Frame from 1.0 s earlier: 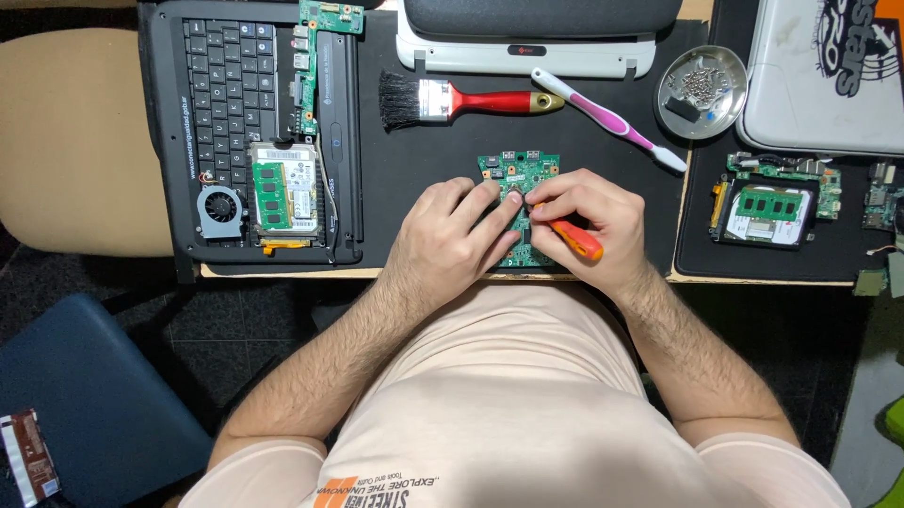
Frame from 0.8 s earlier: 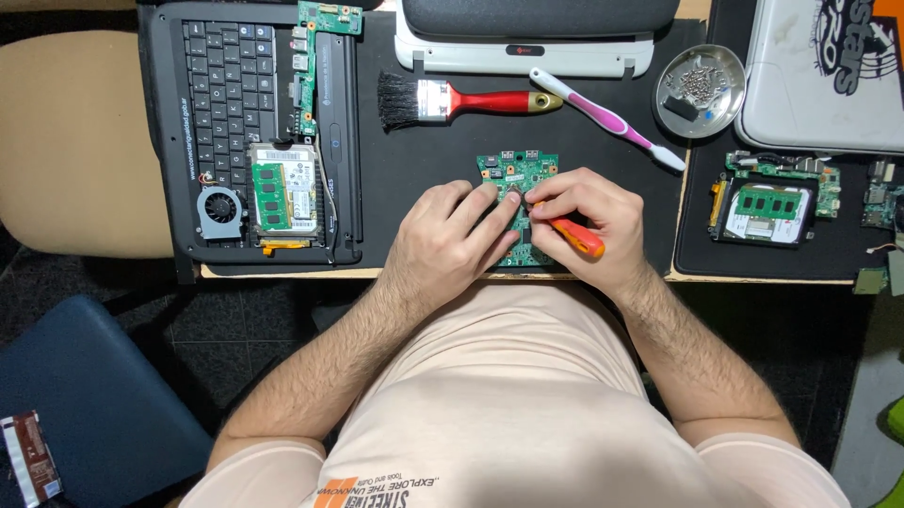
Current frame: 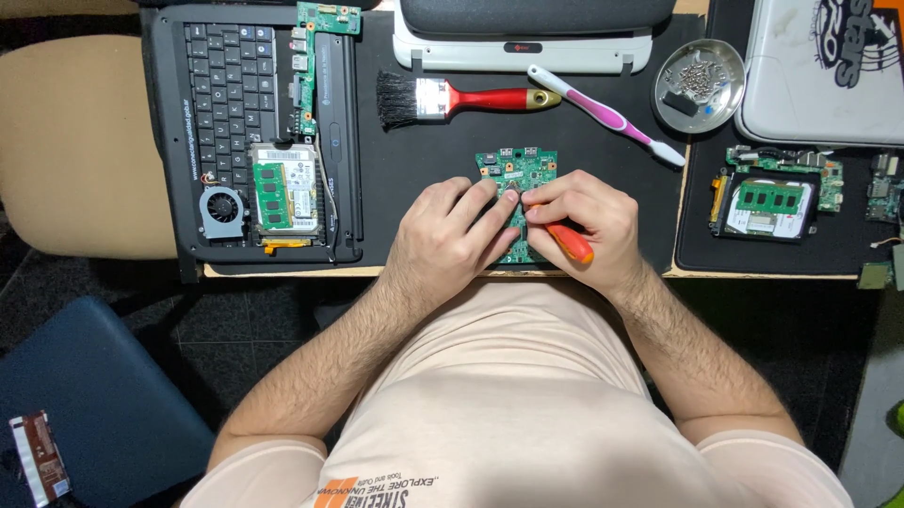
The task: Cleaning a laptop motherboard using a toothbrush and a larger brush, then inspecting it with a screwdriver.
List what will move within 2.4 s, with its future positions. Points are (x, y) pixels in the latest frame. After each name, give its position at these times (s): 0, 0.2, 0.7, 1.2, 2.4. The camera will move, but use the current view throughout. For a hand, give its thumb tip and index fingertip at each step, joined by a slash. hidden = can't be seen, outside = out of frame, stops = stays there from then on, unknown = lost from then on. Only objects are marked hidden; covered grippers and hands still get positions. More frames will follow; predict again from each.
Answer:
red and orange screwdriver: (558, 233) (562, 232) (554, 239) (557, 232) (605, 186)
left hand: (514, 225)/(510, 196) (514, 224)/(511, 196) (515, 224)/(510, 196) (513, 224)/(510, 198) (446, 226)/(434, 249)
right hand: (524, 215)/(528, 218) (528, 213)/(532, 216) (522, 216)/(530, 224) (522, 215)/(526, 217) (603, 185)/(617, 207)

